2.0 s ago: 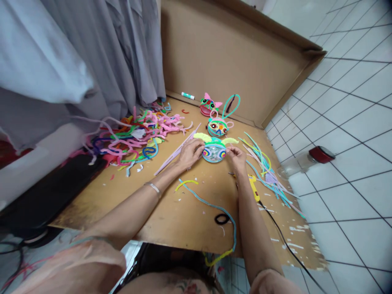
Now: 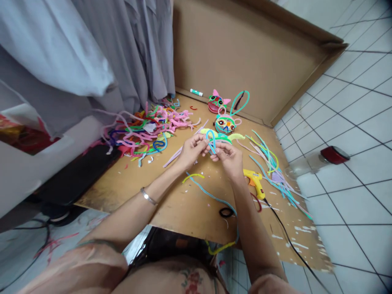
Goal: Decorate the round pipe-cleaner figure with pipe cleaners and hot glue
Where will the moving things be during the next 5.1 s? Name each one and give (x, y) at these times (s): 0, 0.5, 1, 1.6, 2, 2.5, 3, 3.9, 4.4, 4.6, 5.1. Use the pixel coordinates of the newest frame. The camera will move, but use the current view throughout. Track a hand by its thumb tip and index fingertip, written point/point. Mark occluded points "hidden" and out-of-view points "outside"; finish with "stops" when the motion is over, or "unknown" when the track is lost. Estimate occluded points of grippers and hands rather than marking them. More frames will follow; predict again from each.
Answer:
short light blue pipe cleaner: (211, 139) (210, 139) (210, 138) (209, 145) (206, 144) (203, 140) (204, 139) (205, 139) (214, 144) (217, 145) (224, 137)
left hand: (213, 140)/(207, 144) (212, 138)/(205, 143) (212, 138)/(206, 143) (207, 136)/(201, 140) (213, 148)/(210, 149) (210, 144)/(208, 144) (211, 144)/(211, 145) (214, 143)/(208, 148) (209, 139)/(209, 136) (211, 145)/(212, 140) (218, 136)/(217, 138)
right hand: (214, 147)/(213, 147) (213, 149)/(209, 146) (212, 150)/(209, 147) (214, 153)/(214, 152) (216, 151)/(216, 150) (212, 151)/(209, 147) (212, 151)/(209, 152) (214, 152)/(210, 154) (224, 149)/(219, 152) (228, 149)/(224, 152) (236, 141)/(233, 146)

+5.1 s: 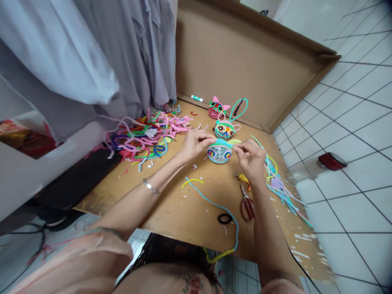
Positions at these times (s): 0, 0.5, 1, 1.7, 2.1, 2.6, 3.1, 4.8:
short light blue pipe cleaner: (223, 143) (222, 145) (221, 146) (216, 145) (210, 162) (214, 184) (191, 179) (188, 170)
left hand: (217, 142)/(216, 144) (216, 146)/(216, 147) (214, 146)/(214, 146) (213, 137)/(209, 142) (212, 156)/(208, 156) (206, 184)/(205, 186) (207, 175)/(208, 175) (201, 156)/(202, 158)
right hand: (235, 147)/(232, 152) (231, 148)/(230, 150) (230, 149)/(228, 149) (225, 153)/(224, 153) (212, 168)/(211, 168) (227, 185)/(227, 188) (213, 176)/(211, 179) (225, 205)/(225, 209)

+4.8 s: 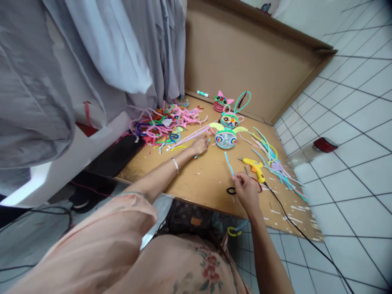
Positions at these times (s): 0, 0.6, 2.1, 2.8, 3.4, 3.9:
short light blue pipe cleaner: (198, 154) (226, 170) (201, 163) (220, 182) (216, 187) (218, 194)
long light blue pipe cleaner with yellow end: (233, 174) (240, 179) (247, 177) (228, 183) (222, 179) (222, 181)
left hand: (209, 142)/(210, 145) (224, 172)/(227, 169) (198, 167)/(204, 167) (224, 165)/(224, 165) (223, 165)/(225, 170) (222, 169)/(224, 170)
right hand: (233, 176)/(232, 181) (240, 182)/(239, 185) (244, 182)/(244, 185) (226, 185)/(226, 190) (220, 180)/(218, 191) (217, 181)/(215, 191)

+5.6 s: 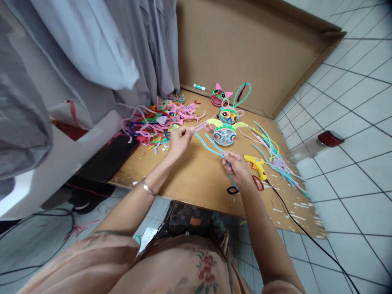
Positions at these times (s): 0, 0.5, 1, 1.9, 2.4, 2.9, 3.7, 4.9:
short light blue pipe cleaner: (206, 146) (210, 129) (226, 129) stops
long light blue pipe cleaner with yellow end: (232, 176) (208, 180) stops
left hand: (196, 127)/(190, 139) (203, 116)/(198, 128) (221, 126)/(223, 124) (217, 127)/(217, 126) (216, 130)/(216, 131) (215, 130)/(213, 135) stops
right hand: (222, 152)/(223, 157) (212, 141)/(211, 131) (230, 131)/(225, 132) (238, 131)/(235, 133) (236, 132)/(235, 132) (238, 132)/(238, 133) (238, 133)/(238, 134) (236, 134)/(235, 136)

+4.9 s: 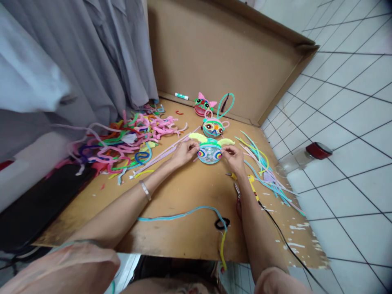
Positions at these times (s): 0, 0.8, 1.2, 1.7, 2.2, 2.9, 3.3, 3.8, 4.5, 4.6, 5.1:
short light blue pipe cleaner: (211, 145) (219, 174) (220, 204) (215, 223) (209, 229) (196, 222) (193, 218) (208, 215) (204, 250) (205, 254) (153, 237)
red-handled scissors: (238, 200) (238, 200) (238, 200) (238, 200) (238, 200) (245, 200) (237, 194) (221, 239) (224, 235) (225, 236) (237, 211)
left hand: (199, 149)/(196, 153) (194, 160)/(196, 162) (216, 208)/(216, 205) (213, 211)/(215, 214) (211, 225)/(211, 221) (193, 218)/(194, 221) (194, 215)/(194, 218) (205, 212)/(203, 216) (214, 224)/(214, 232) (217, 225)/(217, 234) (156, 219)/(155, 213)
right hand: (221, 150)/(221, 152) (230, 181)/(228, 185) (222, 205)/(220, 213) (221, 224)/(220, 238) (214, 230)/(211, 233) (229, 217)/(222, 215) (239, 207)/(238, 202) (221, 280)/(206, 250) (221, 253)/(219, 256) (221, 247)/(217, 251) (243, 221)/(240, 212)

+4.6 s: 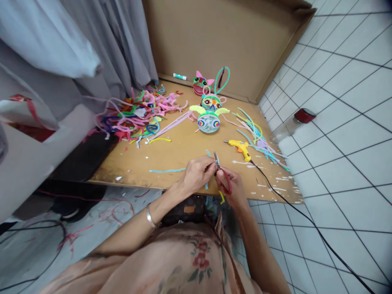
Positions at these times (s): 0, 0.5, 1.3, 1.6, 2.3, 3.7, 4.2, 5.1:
short light blue pipe cleaner: (207, 183) (171, 169) (165, 164) (187, 155) (193, 154) (192, 152) (196, 154) (197, 155)
long light blue pipe cleaner with yellow end: (175, 171) (175, 171) (178, 157) (193, 157) (198, 159) (192, 157) (196, 158) (200, 160)
red-handled scissors: (222, 175) (232, 169) (237, 173) stops
left hand: (215, 165)/(216, 172) (172, 156)/(170, 157) (164, 150)/(166, 153) (186, 143)/(186, 141) (195, 144)/(194, 145) (190, 139)/(187, 142) (195, 143)/(198, 144) (188, 131)/(187, 139)
right hand: (217, 171)/(216, 180) (237, 173)/(235, 168) (189, 157)/(190, 162) (199, 158)/(199, 163) (202, 160)/(200, 166) (198, 160)/(195, 166) (201, 160)/(200, 167) (200, 160)/(201, 167)

